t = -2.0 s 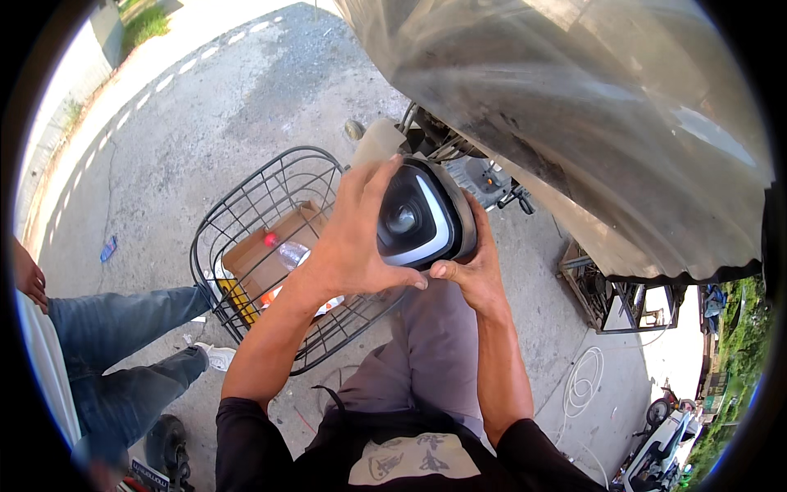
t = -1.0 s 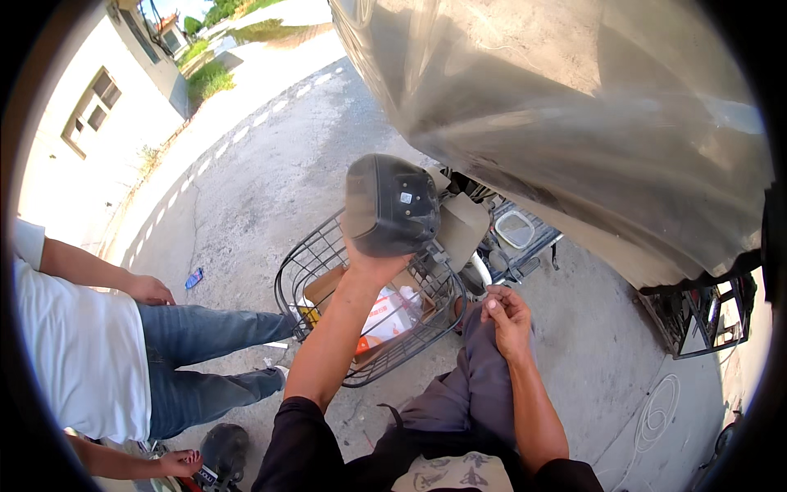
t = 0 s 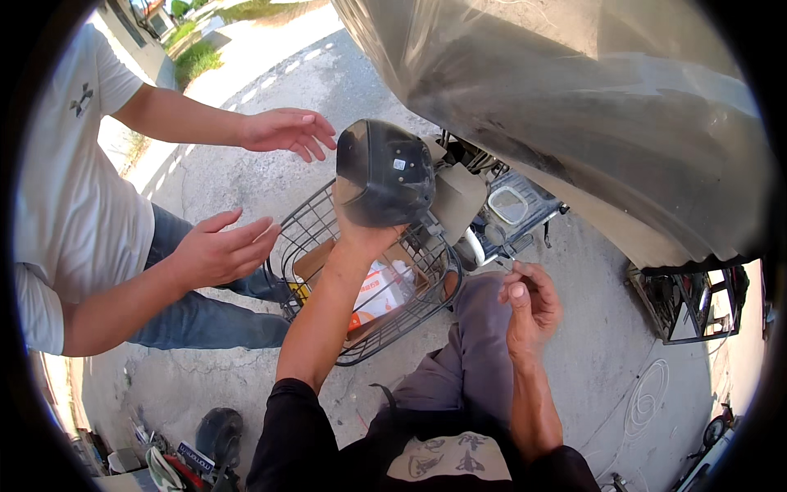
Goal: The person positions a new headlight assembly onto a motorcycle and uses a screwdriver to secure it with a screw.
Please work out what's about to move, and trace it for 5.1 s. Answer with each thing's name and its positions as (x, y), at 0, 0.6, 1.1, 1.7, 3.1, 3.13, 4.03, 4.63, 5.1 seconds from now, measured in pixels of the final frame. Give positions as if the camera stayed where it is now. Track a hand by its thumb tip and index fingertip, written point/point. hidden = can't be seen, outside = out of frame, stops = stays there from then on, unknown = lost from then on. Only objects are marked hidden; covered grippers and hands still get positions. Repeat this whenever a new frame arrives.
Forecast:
black square headlight assembly: (385, 172) (375, 166) (377, 166) (383, 165) (438, 210) (439, 209) (452, 220) (453, 216) (451, 213)
left hand: (343, 161)/(389, 147) (350, 174)/(379, 162) (352, 175)/(379, 160) (357, 182)/(382, 164) (420, 250)/(454, 261) (423, 249)/(455, 261) (423, 221)/(437, 177) stops

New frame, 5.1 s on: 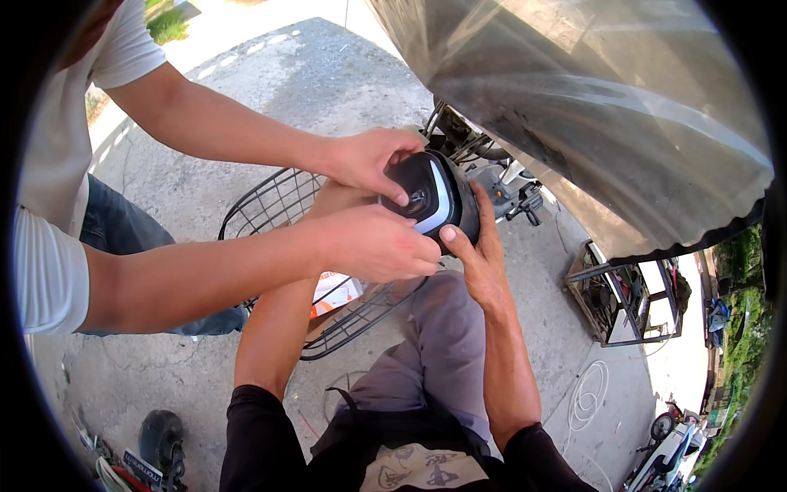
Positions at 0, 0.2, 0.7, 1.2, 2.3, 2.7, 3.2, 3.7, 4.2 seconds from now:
black square headlight assembly: (430, 202) (428, 199) (421, 194) (410, 188) (409, 189) (416, 191) (412, 194) (417, 197) (424, 203)
left hand: (403, 205)/(416, 167) (399, 198)/(417, 165) (399, 196)/(424, 161) (392, 192)/(408, 183) (371, 158)/(376, 139) (408, 228)/(406, 200) (414, 246)/(413, 219) (420, 249)/(417, 224) (451, 214)/(441, 180)
right hand: (443, 227)/(471, 186) (440, 226)/(470, 184) (442, 216)/(464, 184) (436, 217)/(453, 185) (436, 221)/(452, 187) (439, 228)/(452, 190) (431, 237)/(461, 191) (434, 245)/(463, 193) (421, 252)/(458, 193)

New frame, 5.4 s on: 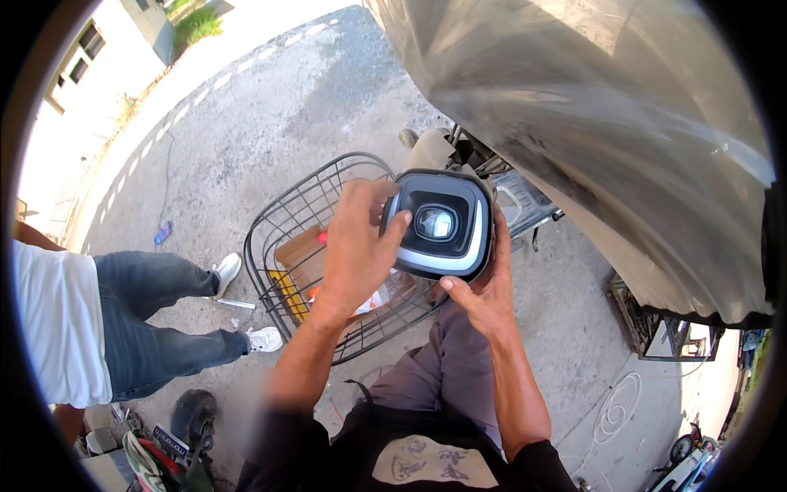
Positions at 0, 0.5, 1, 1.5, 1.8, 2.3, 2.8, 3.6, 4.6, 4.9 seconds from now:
left hand: (403, 216)/(393, 192) (403, 211)/(392, 194) (400, 208)/(391, 196) (404, 256)/(404, 230) (422, 274)/(408, 242) (423, 272)/(400, 248) (413, 250)/(391, 179) (421, 246)/(392, 170) (432, 268)/(397, 173) (448, 260)/(400, 170)
right hand: (442, 280)/(494, 208) (440, 280)/(494, 207) (440, 280)/(493, 207) (451, 288)/(500, 212) (454, 287)/(499, 212) (454, 277)/(497, 213) (496, 279)/(509, 250) (507, 326)/(506, 323) (509, 242)/(515, 239) (542, 305)/(545, 301)

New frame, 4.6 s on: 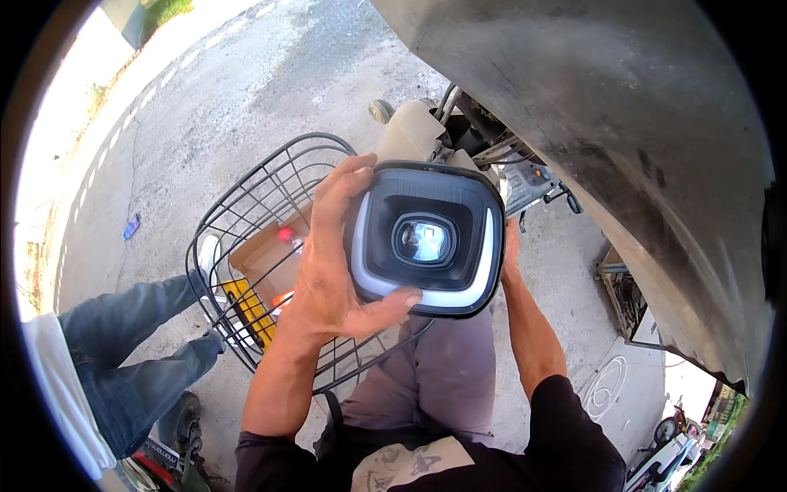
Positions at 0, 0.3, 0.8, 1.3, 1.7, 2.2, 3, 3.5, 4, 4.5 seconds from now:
black square headlight assembly: (424, 239) (426, 230) (396, 193) (410, 212) (420, 215) (420, 218) (412, 209) (403, 202) (395, 206) (411, 217)
curved metal pry tool: hidden (552, 285) (574, 310) (543, 276) (535, 215) (520, 208) (488, 180) (571, 267) (524, 326) (497, 320)
left hand: (412, 295)/(361, 168) (435, 291)/(367, 159) (381, 220)/(364, 117) (389, 225)/(373, 135) (388, 225)/(372, 131) (393, 228)/(375, 131) (378, 215)/(369, 134) (380, 227)/(348, 145) (364, 235)/(348, 137) (407, 265)/(367, 135)
right hand: (495, 226)/(502, 223) (537, 305)/(539, 300) (564, 341)/(565, 319) (569, 307)/(559, 266) (550, 266)/(515, 175) (532, 256)/(495, 171) (507, 217)/(488, 167) (567, 285)/(573, 265) (520, 340)/(514, 307) (498, 334)/(492, 287)

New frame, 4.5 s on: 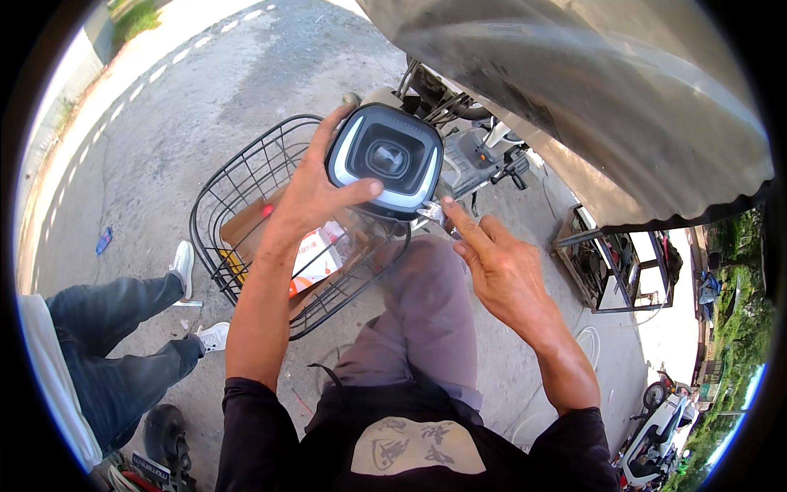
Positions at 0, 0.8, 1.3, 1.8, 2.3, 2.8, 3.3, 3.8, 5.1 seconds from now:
black square headlight assembly: (385, 160) (384, 162) (384, 161) (384, 161) (386, 162) (384, 163) (363, 146) (367, 150) (371, 153)
curved metal pry tool: (457, 234) (444, 238) (443, 239) (441, 241) (446, 236) (461, 229) (483, 199) (485, 192) (494, 203)
left hand: (385, 188)/(351, 109) (386, 193)/(354, 114) (388, 195)/(353, 113) (387, 193)/(349, 111) (381, 201)/(354, 113) (374, 207)/(350, 115) (342, 153)/(324, 109) (340, 148)/(333, 106) (353, 158)/(334, 107)
right hand: (461, 248)/(449, 206) (439, 256)/(443, 214) (442, 255)/(442, 210) (435, 248)/(441, 208) (440, 249)/(444, 207) (458, 240)/(454, 196) (463, 202)/(450, 163) (480, 201)/(444, 159) (474, 195)/(465, 153)

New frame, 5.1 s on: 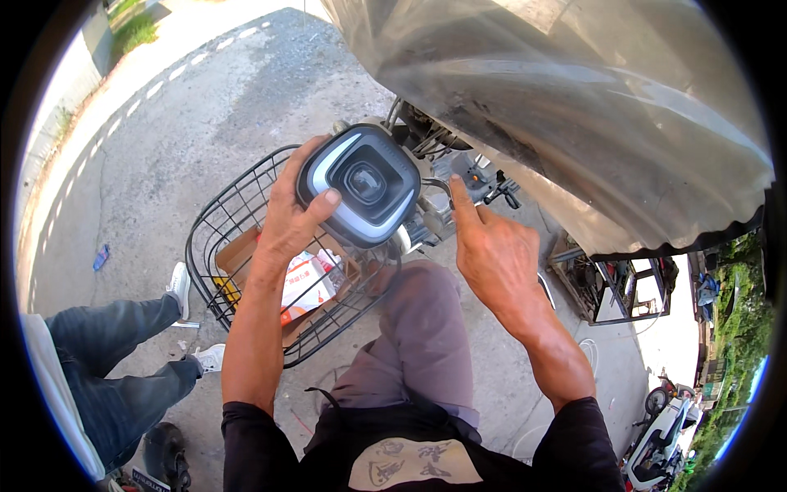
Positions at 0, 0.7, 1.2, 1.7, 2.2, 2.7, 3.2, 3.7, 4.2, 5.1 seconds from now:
black square headlight assembly: (360, 184) (364, 190) (366, 198) stops
curved metal pry tool: (483, 231) (490, 236) (492, 231) (484, 239) (482, 216) (482, 233) (470, 235) (469, 238) (487, 238) (471, 219)
left hand: (342, 192)/(323, 138) (357, 209)/(333, 141) (361, 205)/(341, 147) (362, 208)/(338, 148) (361, 206)/(339, 150) (350, 202)/(329, 152) (348, 199)/(331, 149) (356, 209)/(338, 151) (365, 207)/(346, 155) (319, 170)/(326, 156)
right hand: (463, 223)/(454, 182) (473, 231)/(452, 188) (448, 221)/(441, 194) (452, 231)/(438, 195) (444, 218)/(431, 195) (444, 228)/(436, 196) (437, 232)/(424, 200) (454, 245)/(427, 209) (457, 248)/(433, 209) (431, 210)/(422, 189)

